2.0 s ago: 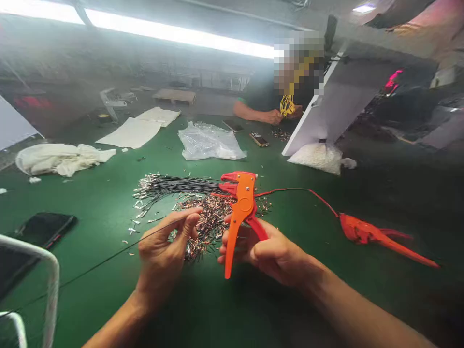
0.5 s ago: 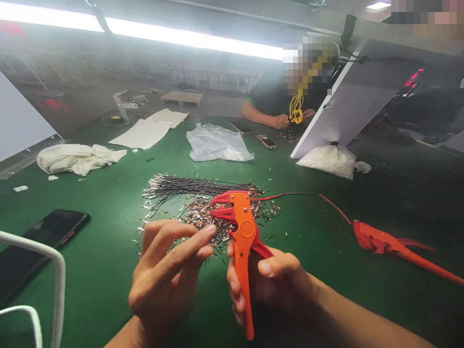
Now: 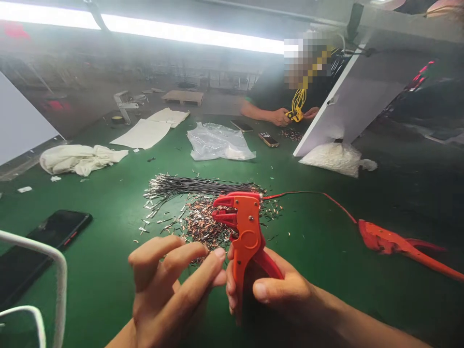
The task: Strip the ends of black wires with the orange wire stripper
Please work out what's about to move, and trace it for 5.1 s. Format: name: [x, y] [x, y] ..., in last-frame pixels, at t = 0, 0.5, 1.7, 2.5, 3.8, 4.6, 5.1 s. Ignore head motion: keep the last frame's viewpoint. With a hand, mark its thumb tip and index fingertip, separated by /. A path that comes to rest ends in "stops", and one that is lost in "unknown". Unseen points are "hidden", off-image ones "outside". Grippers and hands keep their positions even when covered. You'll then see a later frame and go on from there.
orange wire stripper: [249, 240] [249, 245] [249, 248] [250, 252] [253, 238] [259, 233] [257, 241]
thin black wire: hidden hidden hidden hidden [153, 326] [128, 248] [117, 251]
right hand: [258, 294]/[230, 264] [256, 299]/[234, 271] [255, 297]/[238, 288] [252, 290]/[241, 302] [252, 267]/[253, 284] [265, 275]/[238, 264] [263, 288]/[238, 272]

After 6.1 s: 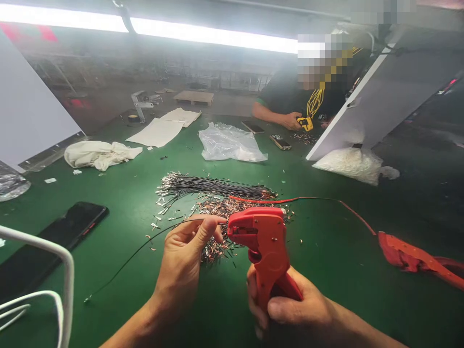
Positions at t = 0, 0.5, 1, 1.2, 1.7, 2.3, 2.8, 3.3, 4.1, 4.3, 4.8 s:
orange wire stripper: [273, 261] [279, 250] [270, 261] [267, 260] [265, 257] [265, 259] [263, 265] [264, 271] [281, 253] [283, 253] [280, 256]
thin black wire: [147, 243] [156, 252] [151, 237] [178, 217] [189, 212] [190, 210] [191, 210] hidden hidden hidden hidden
left hand: [216, 219]/[222, 221] [224, 222]/[228, 223] [223, 218]/[222, 230] [221, 217]/[217, 227] [217, 214]/[216, 226] [211, 216]/[211, 226] [214, 223]/[214, 230] [221, 223]/[216, 231] [217, 229]/[225, 212] [228, 232]/[237, 226] [218, 227]/[226, 223]
right hand: [272, 316]/[256, 303] [272, 289]/[269, 293] [272, 313]/[257, 304] [269, 311]/[252, 296] [266, 311]/[256, 302] [268, 312]/[256, 296] [263, 313]/[253, 297] [261, 315]/[255, 307] [280, 297]/[273, 298] [281, 300]/[274, 302] [294, 308]/[260, 290]

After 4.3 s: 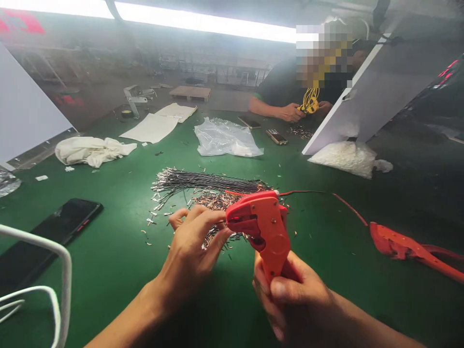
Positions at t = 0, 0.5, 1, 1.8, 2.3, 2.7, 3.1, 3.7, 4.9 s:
orange wire stripper: [276, 244] [272, 246] [271, 246] [266, 250] [266, 253] [264, 258] [267, 256] [271, 265] [275, 225]
left hand: [222, 225]/[230, 219] [211, 219]/[218, 216] [217, 223]/[222, 222] [214, 223]/[222, 226] [212, 221]/[219, 231] [211, 223]/[218, 239] [211, 225]/[214, 245] [214, 228]/[216, 246] [207, 224]/[215, 229]
right hand: [272, 287]/[266, 291] [284, 295]/[253, 280] [283, 295]/[250, 276] [279, 299]/[250, 283] [279, 304]/[259, 302] [274, 311]/[257, 303] [277, 310]/[256, 299] [263, 313]/[268, 305] [288, 250]/[258, 264]

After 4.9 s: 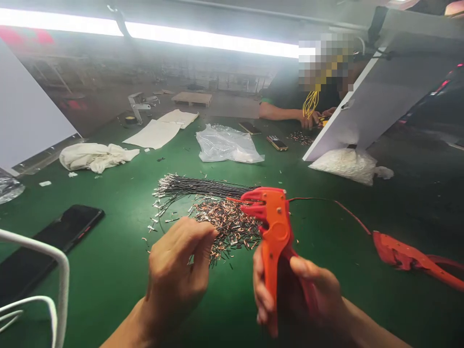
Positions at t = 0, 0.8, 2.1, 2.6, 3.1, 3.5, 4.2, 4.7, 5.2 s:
orange wire stripper: [277, 235] [278, 230] [277, 263] [277, 257] [274, 253] [268, 273] [249, 292] stops
thin black wire: hidden [146, 231] [157, 234] [161, 233] [162, 233] [153, 225] [174, 242] [176, 246] [176, 249]
left hand: [210, 233]/[217, 239] [207, 229]/[218, 226] [209, 235]/[227, 237] [217, 234]/[228, 235] [216, 233]/[223, 234] [209, 228]/[216, 227] [234, 254]/[234, 273] [246, 260]/[241, 276] [253, 262]/[243, 278]
right hand: [290, 261]/[260, 275] [279, 250]/[266, 257] [289, 310]/[268, 293] [283, 300]/[281, 305] [287, 294]/[269, 305] [279, 289]/[285, 283] [246, 277]/[247, 256] [256, 259]/[249, 264] [257, 249]/[252, 254]

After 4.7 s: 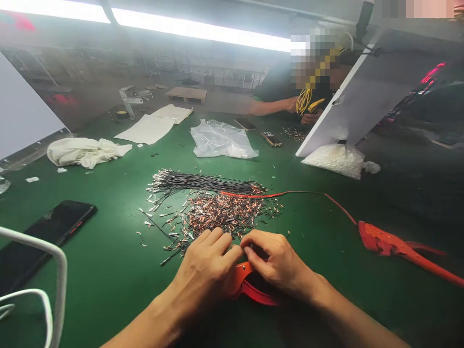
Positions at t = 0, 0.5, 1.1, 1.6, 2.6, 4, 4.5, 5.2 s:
orange wire stripper: [241, 278] [241, 278] [241, 278] [241, 278] [235, 282] [258, 235] [254, 230] [254, 228]
thin black wire: [170, 239] [171, 242] [157, 260] [161, 259] [152, 227] [155, 231] [178, 239] [176, 237]
left hand: [239, 250]/[234, 265] [246, 252]/[235, 267] [246, 250]/[238, 263] [227, 244]/[231, 255] [211, 224]/[213, 224] [209, 228]/[217, 225] [238, 266]/[248, 267] [252, 285]/[260, 295]
right hand: [249, 250]/[242, 254] [249, 240]/[245, 245] [248, 235]/[244, 240] [252, 226]/[244, 226] [256, 307]/[249, 270] [278, 300]/[242, 271] [270, 287]/[236, 261] [271, 293]/[232, 252]

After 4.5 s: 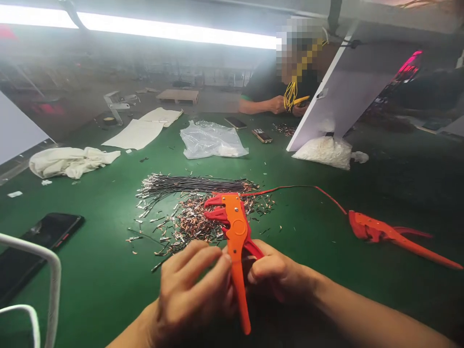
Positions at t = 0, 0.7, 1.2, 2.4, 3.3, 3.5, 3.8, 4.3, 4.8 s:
orange wire stripper: [239, 229] [239, 227] [245, 237] [247, 247] [245, 214] [258, 206] [247, 221] [253, 226] [250, 240]
thin black wire: [161, 245] [159, 243] [158, 242] [160, 245] [151, 244] [162, 241] [177, 236] [201, 229] [141, 224]
left hand: [224, 267]/[233, 267] [239, 285]/[248, 294] [209, 241]/[215, 239] [222, 254]/[232, 252] [217, 242]/[221, 244] [219, 246]/[232, 252] [227, 252]/[238, 253] [222, 232]/[227, 243] [174, 204]/[190, 202]
right hand: [258, 285]/[224, 262] [259, 291]/[220, 253] [276, 298]/[232, 280] [258, 261]/[243, 299] [252, 226]/[236, 243] [250, 232]/[246, 226] [240, 252]/[239, 242] [248, 262]/[241, 253] [263, 298]/[238, 268]

